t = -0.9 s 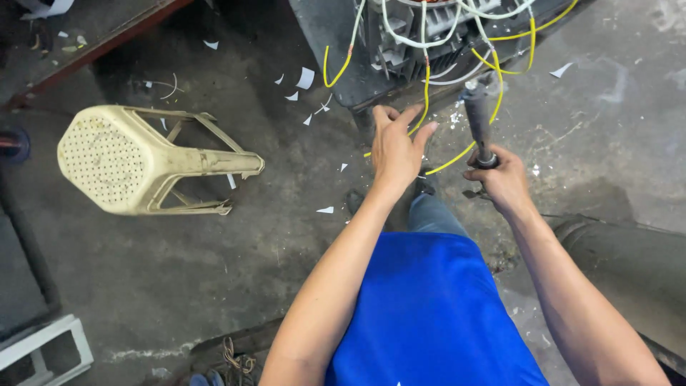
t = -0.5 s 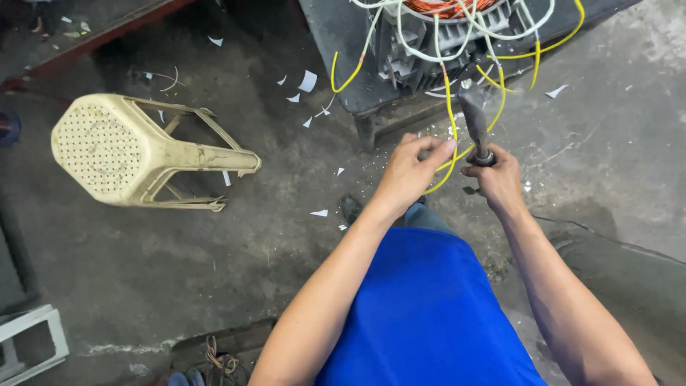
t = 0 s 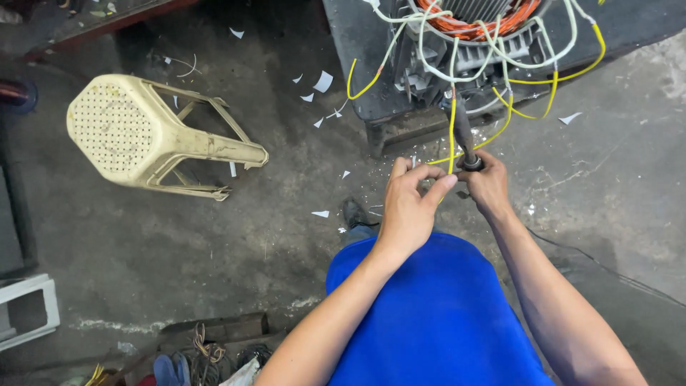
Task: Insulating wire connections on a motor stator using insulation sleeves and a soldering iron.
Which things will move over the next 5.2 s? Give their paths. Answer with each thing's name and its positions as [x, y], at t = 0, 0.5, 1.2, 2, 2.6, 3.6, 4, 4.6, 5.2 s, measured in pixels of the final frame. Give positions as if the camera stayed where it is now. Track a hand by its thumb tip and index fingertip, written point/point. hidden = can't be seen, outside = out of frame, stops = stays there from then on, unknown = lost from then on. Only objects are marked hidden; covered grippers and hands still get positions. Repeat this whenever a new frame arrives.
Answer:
soldering iron: [464, 137] [422, 156] [379, 153] [364, 149] [401, 149] [445, 135] [445, 140] [441, 142] [454, 131]
yellow lead wire: [451, 166] [428, 160] [420, 163] [406, 164] [424, 163] [428, 165] [425, 161] [432, 160] [441, 163]
left hand: [453, 178]/[445, 180] [424, 174]/[420, 179] [414, 177]/[410, 177] [400, 175]/[397, 174] [415, 177]/[412, 178] [422, 177]/[420, 176] [417, 175]/[415, 175] [424, 177]/[423, 174] [434, 179]/[432, 176]
right hand: [452, 179]/[457, 166] [426, 205]/[433, 197] [407, 197]/[415, 179] [389, 188]/[392, 179] [415, 179]/[423, 166] [425, 155]/[440, 150] [448, 165]/[459, 146] [437, 157]/[452, 140] [444, 151]/[457, 136]

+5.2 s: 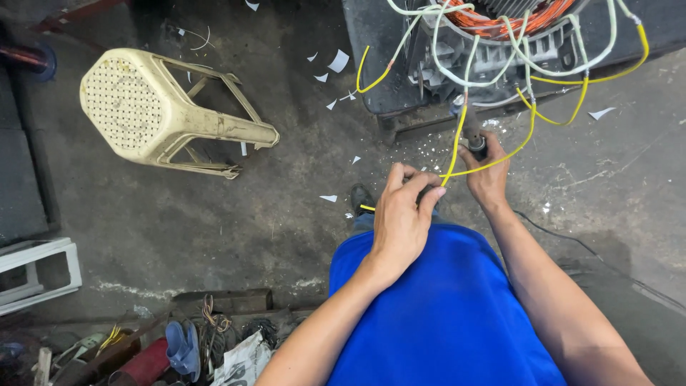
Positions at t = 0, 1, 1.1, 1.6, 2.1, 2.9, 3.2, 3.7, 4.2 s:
soldering iron: [471, 129] [472, 125] [471, 125] [477, 120] stops
silver solder wire: hidden hidden [400, 158] [437, 119] [442, 110] [375, 134] stops
left hand: [440, 188]/[439, 183] [388, 182]/[408, 166] [388, 174]/[400, 153] [427, 124]/[442, 115] [433, 112]/[443, 107] [446, 114]/[456, 100] [445, 114]/[454, 98] [449, 117]/[458, 100] [449, 116]/[450, 116]
right hand: [458, 149]/[473, 134] [450, 139]/[467, 130] [449, 139]/[466, 130] [454, 134]/[471, 125] [456, 133]/[473, 124] [456, 132]/[475, 121] [456, 132]/[475, 122] [458, 130]/[474, 124] [462, 132]/[471, 130]

